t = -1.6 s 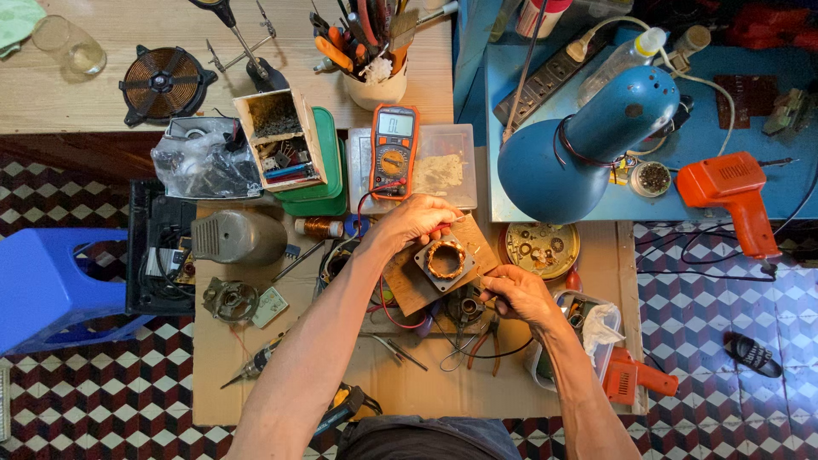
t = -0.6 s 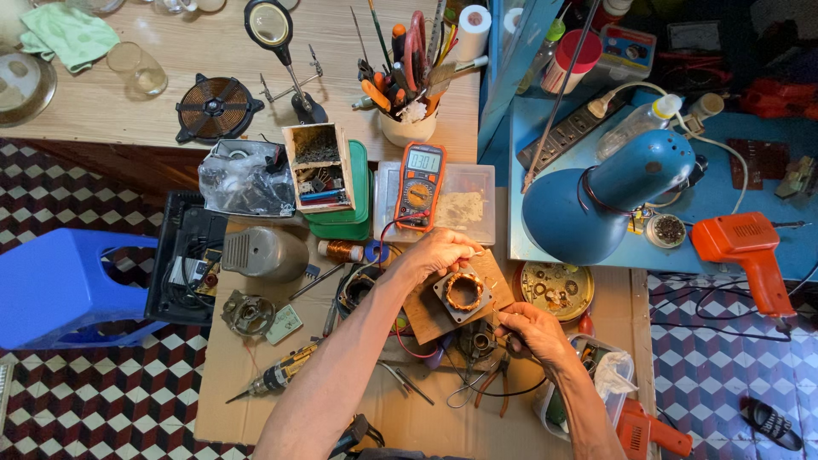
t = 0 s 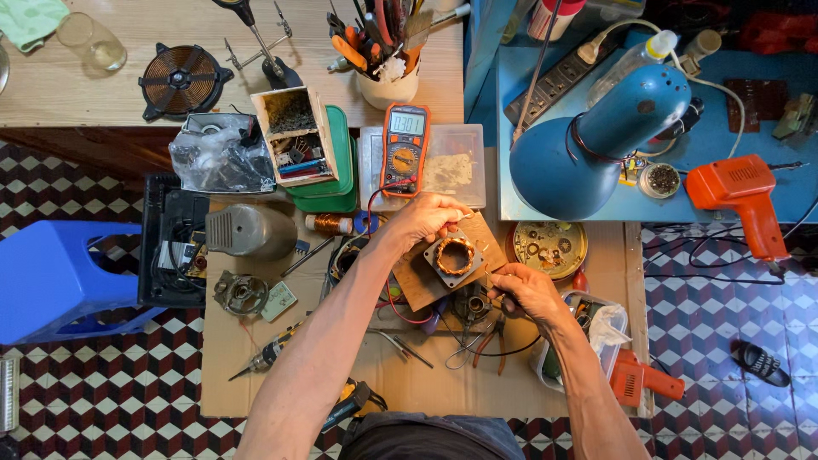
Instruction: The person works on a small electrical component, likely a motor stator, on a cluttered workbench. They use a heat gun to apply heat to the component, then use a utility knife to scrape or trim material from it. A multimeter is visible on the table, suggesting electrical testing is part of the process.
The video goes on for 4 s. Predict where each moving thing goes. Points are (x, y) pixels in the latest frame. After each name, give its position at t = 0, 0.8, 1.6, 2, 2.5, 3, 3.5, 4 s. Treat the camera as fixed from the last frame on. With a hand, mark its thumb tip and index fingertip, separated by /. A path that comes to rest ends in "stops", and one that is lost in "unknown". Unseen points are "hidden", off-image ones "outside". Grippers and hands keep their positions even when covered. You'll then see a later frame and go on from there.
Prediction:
red multimeter probe: (435, 226) (435, 221) (433, 220) (364, 257) (362, 354) (368, 364) stops
black multimeter probe: (514, 294) (512, 305) hidden hidden (517, 323) stops
left hand: (458, 215)/(467, 215) (459, 213)/(470, 212) (463, 211)/(472, 212) (376, 238)/(384, 233) (387, 338)/(379, 335) (329, 312)/(323, 306) (365, 314)/(365, 324) (389, 354)/(393, 346)
right hand: (495, 278)/(494, 282) (500, 305)/(506, 291) (466, 220)/(467, 223) stops

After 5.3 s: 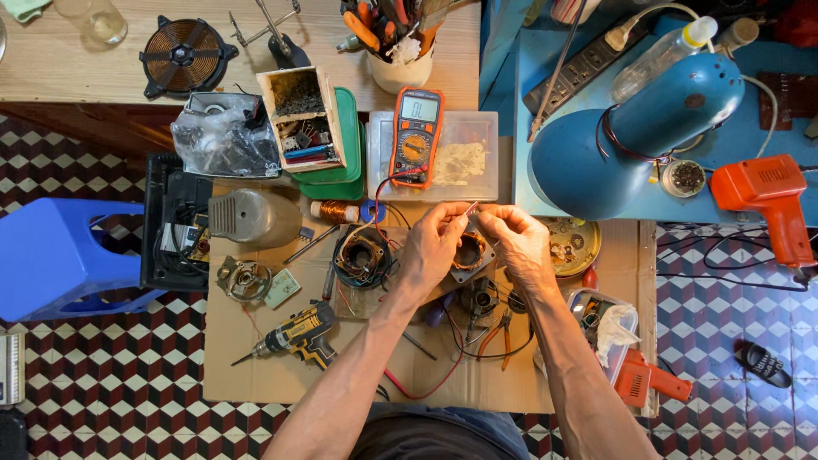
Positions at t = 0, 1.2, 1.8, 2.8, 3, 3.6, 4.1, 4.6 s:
short cream insulated wire: (460, 217) (412, 265) (410, 280) (446, 259) (447, 260) (450, 258) (458, 264) (457, 264)
left hand: (466, 218)/(468, 208) (397, 255)/(381, 240) (441, 299)/(437, 287) (464, 219)/(466, 220) (463, 218)/(465, 222) (468, 207)/(466, 210) (470, 216)/(466, 217) (472, 218)/(469, 219)

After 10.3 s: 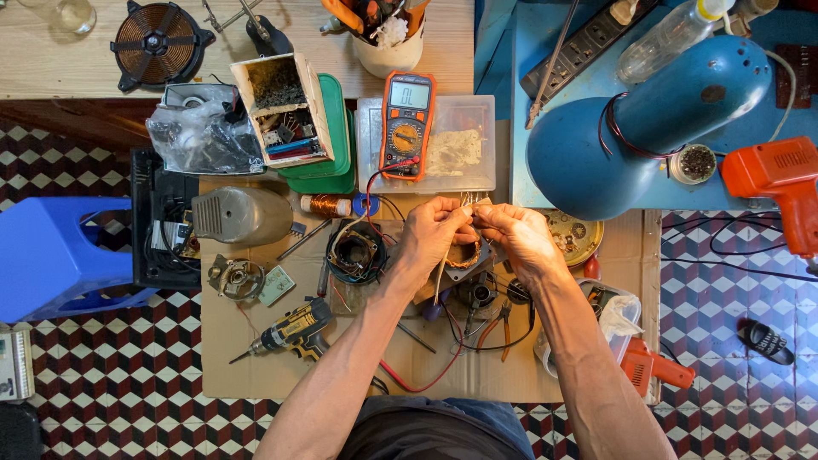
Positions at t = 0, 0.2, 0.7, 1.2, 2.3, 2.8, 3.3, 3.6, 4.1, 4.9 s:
right hand: (486, 208)/(478, 213) (485, 208)/(478, 213) (492, 219)/(491, 203) (479, 219)/(484, 206) (479, 221)/(485, 204) (480, 215)/(485, 205) (492, 216)/(493, 205) (484, 217)/(485, 202) stops

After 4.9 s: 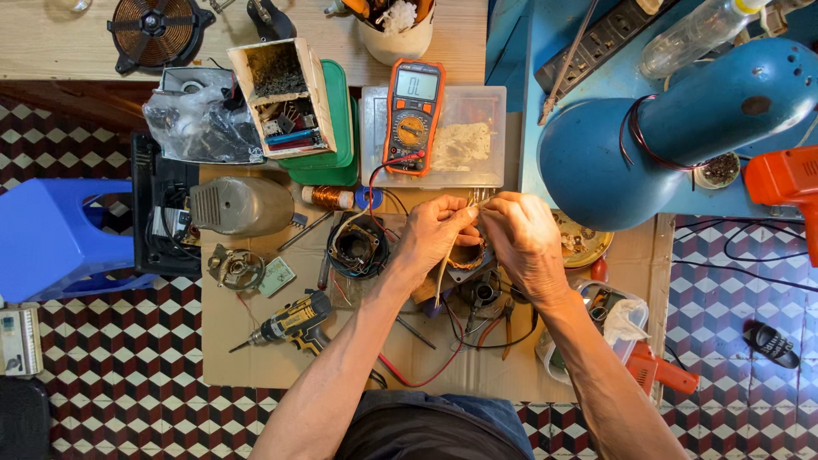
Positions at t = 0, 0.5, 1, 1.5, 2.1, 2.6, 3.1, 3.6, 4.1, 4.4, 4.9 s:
orange soldering gun: (789, 184) (789, 184) (789, 184) (789, 184) (789, 184) (789, 184) (789, 184) (789, 184) (813, 179) outside (815, 240)
short cream insulated wire: (446, 256) (446, 254) (441, 258) (439, 258) (442, 250) (443, 250) (436, 256) (426, 250) stops
right hand: (487, 218)/(492, 202) (487, 216)/(491, 209) (487, 217)/(488, 211) (489, 216)/(490, 213) (491, 216)/(490, 215) (490, 216)/(491, 216) (549, 224)/(541, 212) (693, 375)/(670, 360) (801, 225)/outside (816, 219)/outside (751, 235)/(744, 242)

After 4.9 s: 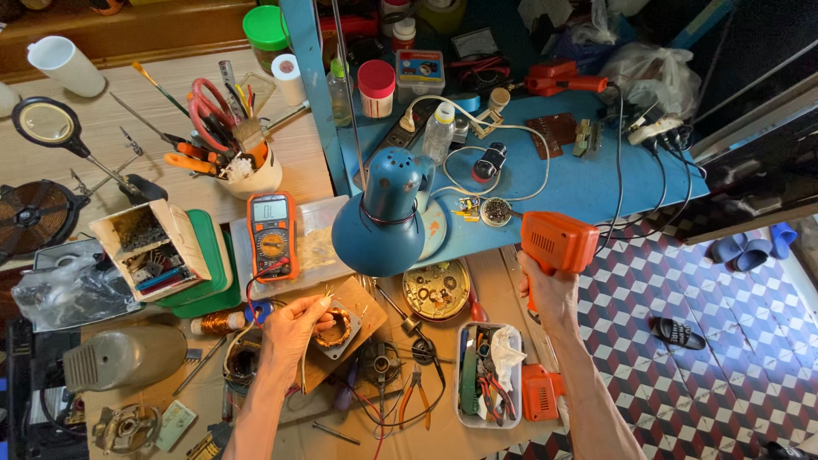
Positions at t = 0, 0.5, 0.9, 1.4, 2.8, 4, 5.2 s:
orange soldering gun: (556, 245) (552, 248) (540, 241) (538, 240) (411, 334) stops
short cream insulated wire: (307, 345) (304, 342) (301, 346) (301, 343) (326, 329) stops
right hand: (522, 255)/(526, 261) (518, 254)/(522, 255) (508, 251)/(513, 259) (505, 250)/(509, 253) (387, 355)/(391, 355) stops

